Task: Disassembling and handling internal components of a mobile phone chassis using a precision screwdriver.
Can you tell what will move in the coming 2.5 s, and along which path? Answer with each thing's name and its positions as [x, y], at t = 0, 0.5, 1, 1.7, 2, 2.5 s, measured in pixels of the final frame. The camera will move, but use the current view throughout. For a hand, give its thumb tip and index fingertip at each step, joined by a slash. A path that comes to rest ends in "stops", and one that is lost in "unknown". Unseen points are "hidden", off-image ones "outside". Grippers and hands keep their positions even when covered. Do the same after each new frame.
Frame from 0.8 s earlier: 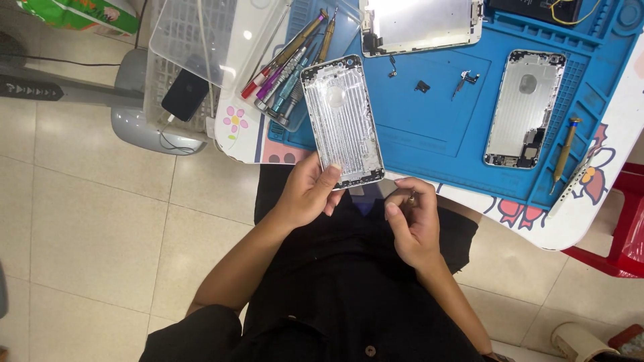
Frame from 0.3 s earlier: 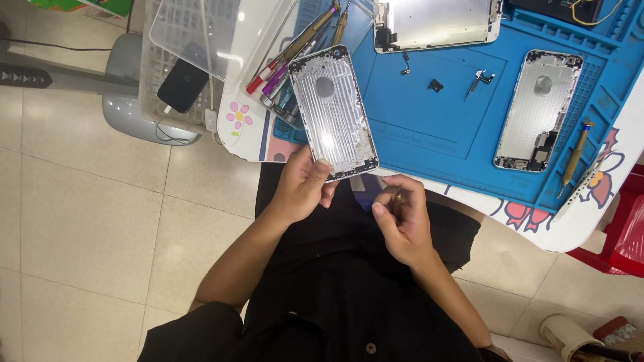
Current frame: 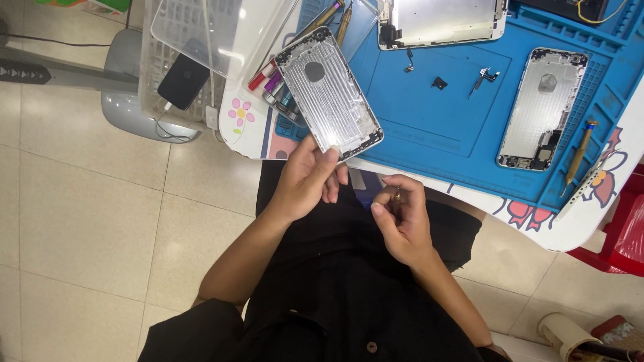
empty silver phone housing: [329, 96] [320, 72] [323, 65] stops
silver phone housing with black components: [542, 110] [542, 110] [542, 110] [542, 110] [542, 107] [514, 128]
brass precision screwdriver: [394, 201] [400, 201] [427, 209] [558, 201] [548, 207] [502, 231]
left hand: [327, 146]/[345, 145] [319, 144]/[332, 129] [335, 186]/[307, 135] [446, 217]/[466, 178] [499, 199]/[493, 145] [468, 217]/[464, 160]
right hand: [374, 207]/[388, 180] [380, 204]/[393, 177] [408, 202]/[403, 184] [531, 185]/[552, 171] [518, 192]/[558, 166] [473, 222]/[488, 211]

